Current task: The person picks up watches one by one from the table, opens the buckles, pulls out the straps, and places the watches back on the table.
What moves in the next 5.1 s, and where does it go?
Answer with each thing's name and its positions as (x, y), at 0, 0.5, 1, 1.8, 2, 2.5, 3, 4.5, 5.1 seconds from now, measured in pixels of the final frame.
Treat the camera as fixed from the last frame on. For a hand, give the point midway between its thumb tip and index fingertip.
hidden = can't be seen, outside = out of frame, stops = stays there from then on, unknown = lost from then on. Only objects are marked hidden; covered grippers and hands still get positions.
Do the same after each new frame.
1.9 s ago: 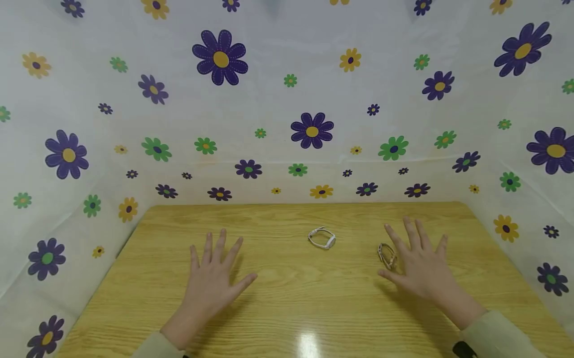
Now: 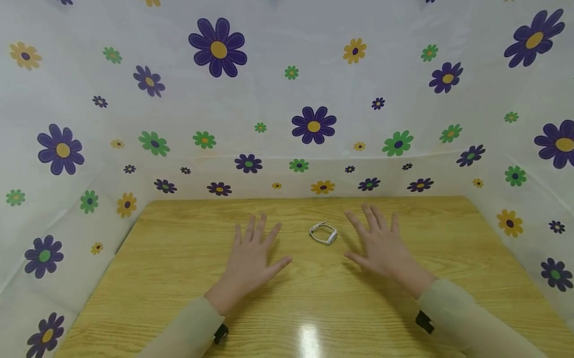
white wristwatch: (324, 234) (324, 234) (324, 234) (324, 234) (324, 234) (324, 234) (323, 233) (314, 236) (309, 236)
left hand: (277, 236) (287, 234) (295, 231) (307, 233) (308, 234) (308, 234) (308, 236) (296, 232) (292, 229)
right hand: (333, 228) (327, 230) (323, 230) (318, 229) (318, 230) (319, 232) (317, 233) (313, 236) (307, 239)

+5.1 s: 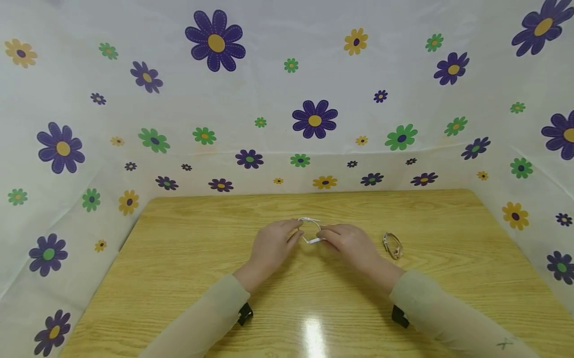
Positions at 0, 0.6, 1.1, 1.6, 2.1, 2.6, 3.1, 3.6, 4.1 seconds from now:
left hand: (294, 225) (292, 221) (291, 224) (292, 224) (292, 231) (295, 235) stops

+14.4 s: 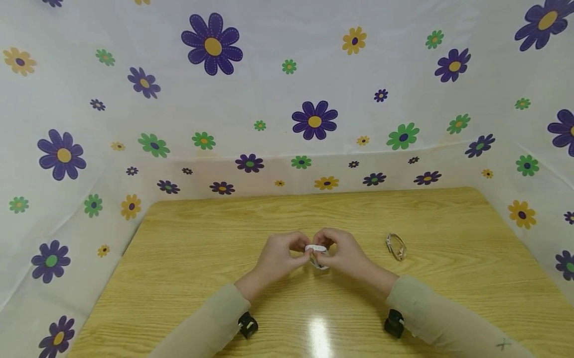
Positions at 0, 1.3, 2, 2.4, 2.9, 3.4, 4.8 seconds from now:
left hand: (301, 245) (302, 244) (302, 242) (300, 239) (303, 241) (302, 241) (298, 231)

